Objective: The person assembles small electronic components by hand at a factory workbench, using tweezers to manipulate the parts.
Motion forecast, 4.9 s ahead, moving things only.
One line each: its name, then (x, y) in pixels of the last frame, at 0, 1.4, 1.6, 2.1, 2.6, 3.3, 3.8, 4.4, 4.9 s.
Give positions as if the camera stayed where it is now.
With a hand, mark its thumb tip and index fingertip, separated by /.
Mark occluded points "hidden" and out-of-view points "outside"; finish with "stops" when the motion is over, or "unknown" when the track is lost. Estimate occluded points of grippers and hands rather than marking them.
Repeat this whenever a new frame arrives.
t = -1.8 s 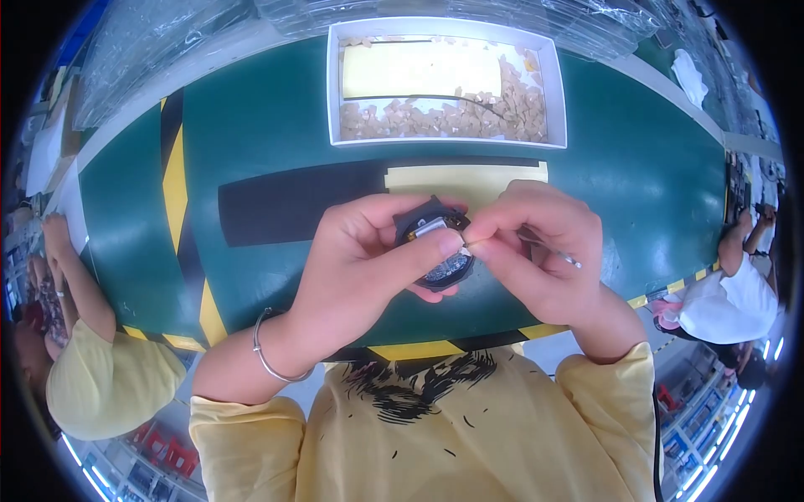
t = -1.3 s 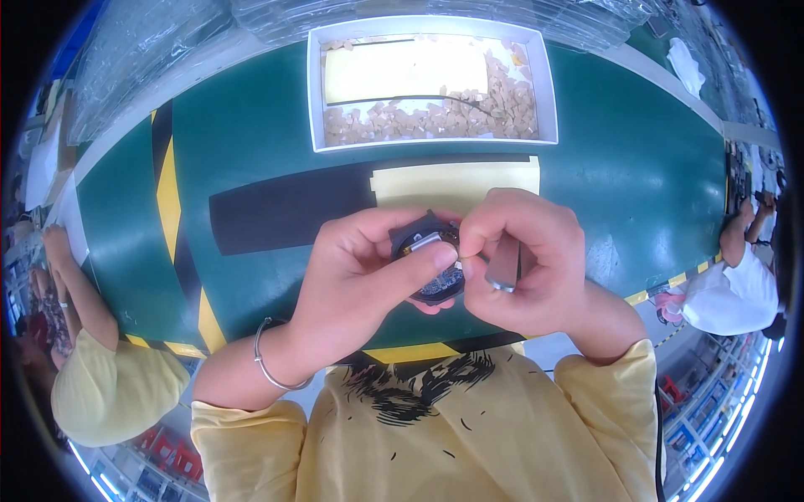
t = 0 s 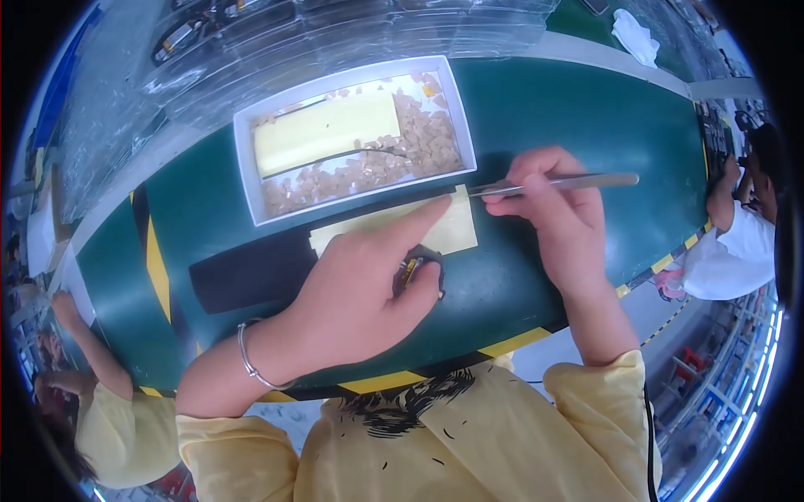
black open smartwatch case: (418, 274) (352, 272) (327, 290) (328, 301) (331, 296) (330, 293) (317, 290) (316, 297) (318, 298)
metal tweezers: (555, 184) (517, 226) (464, 250) (438, 267) (440, 274) (441, 274) (473, 317) (394, 334) (399, 340)
left hand: (414, 275)/(443, 214) (353, 278)/(360, 229) (327, 295)/(337, 243) (334, 308)/(334, 260) (333, 307)/(329, 254) (333, 299)/(330, 255) (316, 281)/(323, 247) (312, 282)/(341, 252) (301, 282)/(341, 254)
right hand: (529, 176)/(517, 179) (495, 257)/(500, 209) (444, 278)/(453, 228) (433, 280)/(443, 249) (422, 298)/(440, 266) (407, 300)/(431, 271) (431, 333)/(462, 319) (392, 328)/(390, 351) (394, 321)/(392, 348)

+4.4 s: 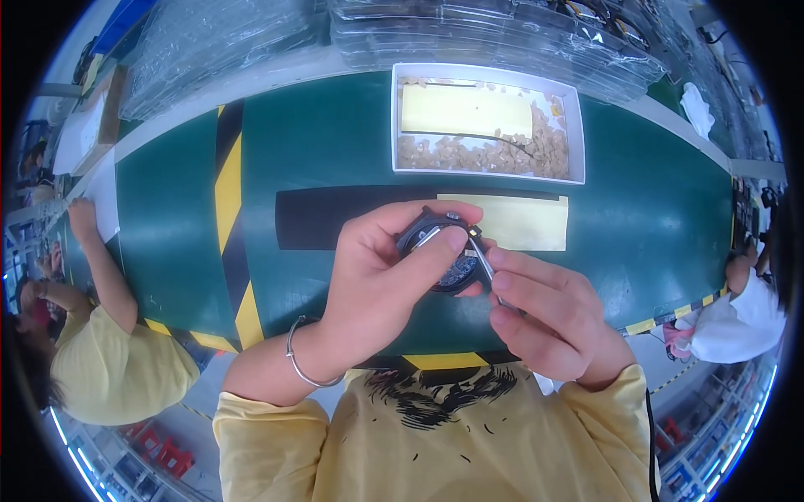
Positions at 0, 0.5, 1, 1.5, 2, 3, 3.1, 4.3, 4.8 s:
black open smartwatch case: (443, 252) (448, 252) (450, 254) (453, 257) (459, 260) (451, 256) (447, 255) outside outside
metal tweezers: (505, 301) (511, 306) (516, 307) (512, 312) (523, 310) (527, 305) (525, 302) (559, 276) (565, 271)
left hand: (451, 234)/(475, 217) (444, 231)/(476, 219) (453, 236)/(481, 219) (448, 236)/(483, 219) (455, 248)/(486, 226) (447, 243)/(476, 211) (445, 241)/(472, 211) outside outside
right hand: (496, 299)/(507, 314) (503, 291)/(511, 310) (502, 291)/(512, 307) (503, 300)/(509, 320) (508, 295)/(525, 309) (505, 292)/(520, 303) (504, 290)/(517, 300) (533, 290)/(525, 273) (540, 292)/(540, 273)

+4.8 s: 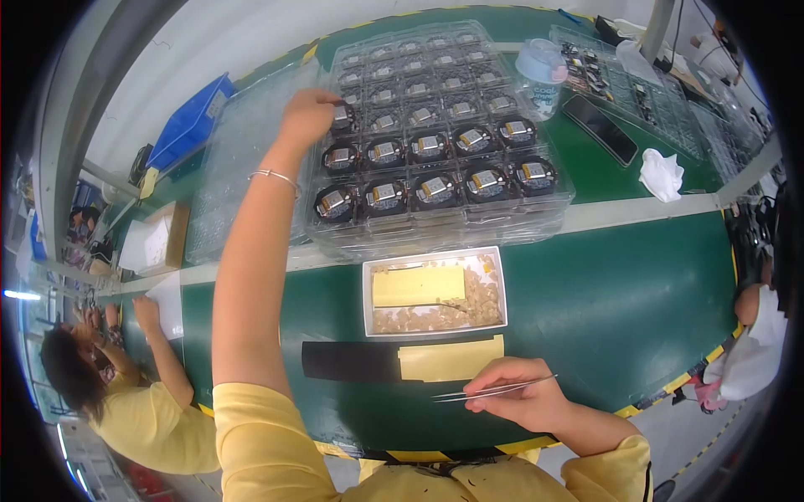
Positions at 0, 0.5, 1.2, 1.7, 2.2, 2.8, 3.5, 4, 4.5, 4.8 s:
metal tweezers: (495, 389) (494, 380) (484, 371) (483, 371) (480, 372) (476, 382) (479, 370) (478, 357) stops
left hand: (329, 107)/(330, 100) (337, 135)/(335, 116) (380, 191)/(381, 152) (375, 191)/(376, 158) (397, 197)/(394, 160) (533, 215)/(553, 180) (522, 242)/(553, 198) (382, 362)/(387, 345) (394, 395)/(402, 379) (391, 381)/(401, 358)
right hand: (475, 406)/(469, 393) (473, 395)/(466, 383) (466, 384)/(457, 372) (464, 385)/(455, 373) (461, 387)/(453, 373) (456, 394)/(445, 384) (458, 388)/(449, 377) (461, 375)/(453, 362) (452, 379)/(443, 366) (455, 376)/(445, 364)

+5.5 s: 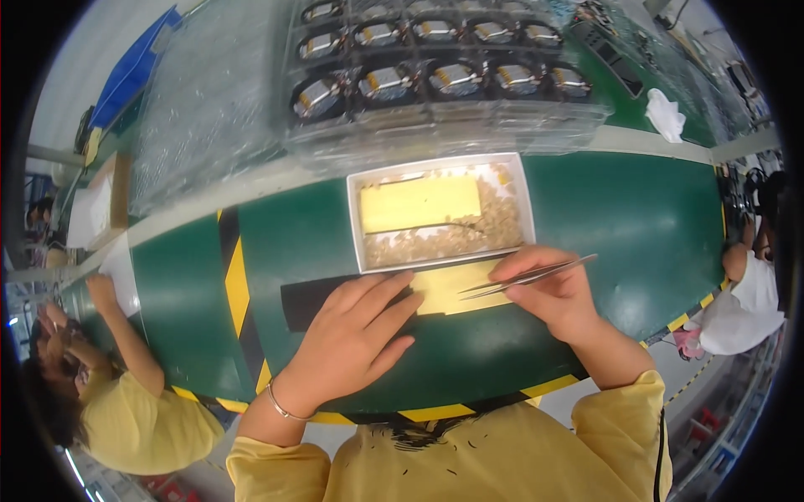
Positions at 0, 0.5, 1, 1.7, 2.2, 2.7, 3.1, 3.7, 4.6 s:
metal tweezers: (528, 277) (532, 284) (563, 258) (557, 246) (559, 255) (555, 264) (551, 264) (555, 264) (549, 268)
left hand: (404, 339)/(417, 298) (400, 349)/(413, 311) (375, 319)/(379, 276) (386, 302)/(391, 256) (389, 303)/(390, 254) (385, 304)/(388, 254) (387, 303)/(389, 252) (385, 304)/(391, 256) (385, 304)/(394, 257)
right hand: (507, 294)/(502, 277) (510, 298)/(507, 283) (541, 258)/(538, 241) (533, 250)/(528, 232) (534, 251)/(530, 242) (531, 259)/(525, 248) (527, 259)/(522, 249) stops

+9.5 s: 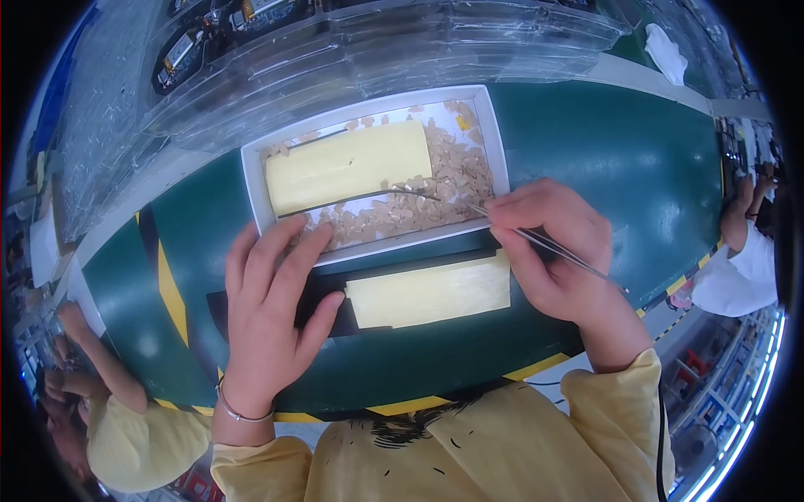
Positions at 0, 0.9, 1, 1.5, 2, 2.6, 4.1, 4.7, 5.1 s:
metal tweezers: (548, 246) (554, 243) (551, 245) (550, 246) (549, 243) (568, 237) (542, 225) (552, 201) (470, 161)
right hand: (503, 227)/(502, 221) (505, 228)/(507, 221) (504, 225)/(506, 220) (505, 226)/(507, 224) (498, 228)/(498, 221) (512, 225)/(509, 219) (501, 230)/(503, 210) (495, 206)/(501, 188) (410, 178)/(412, 162)

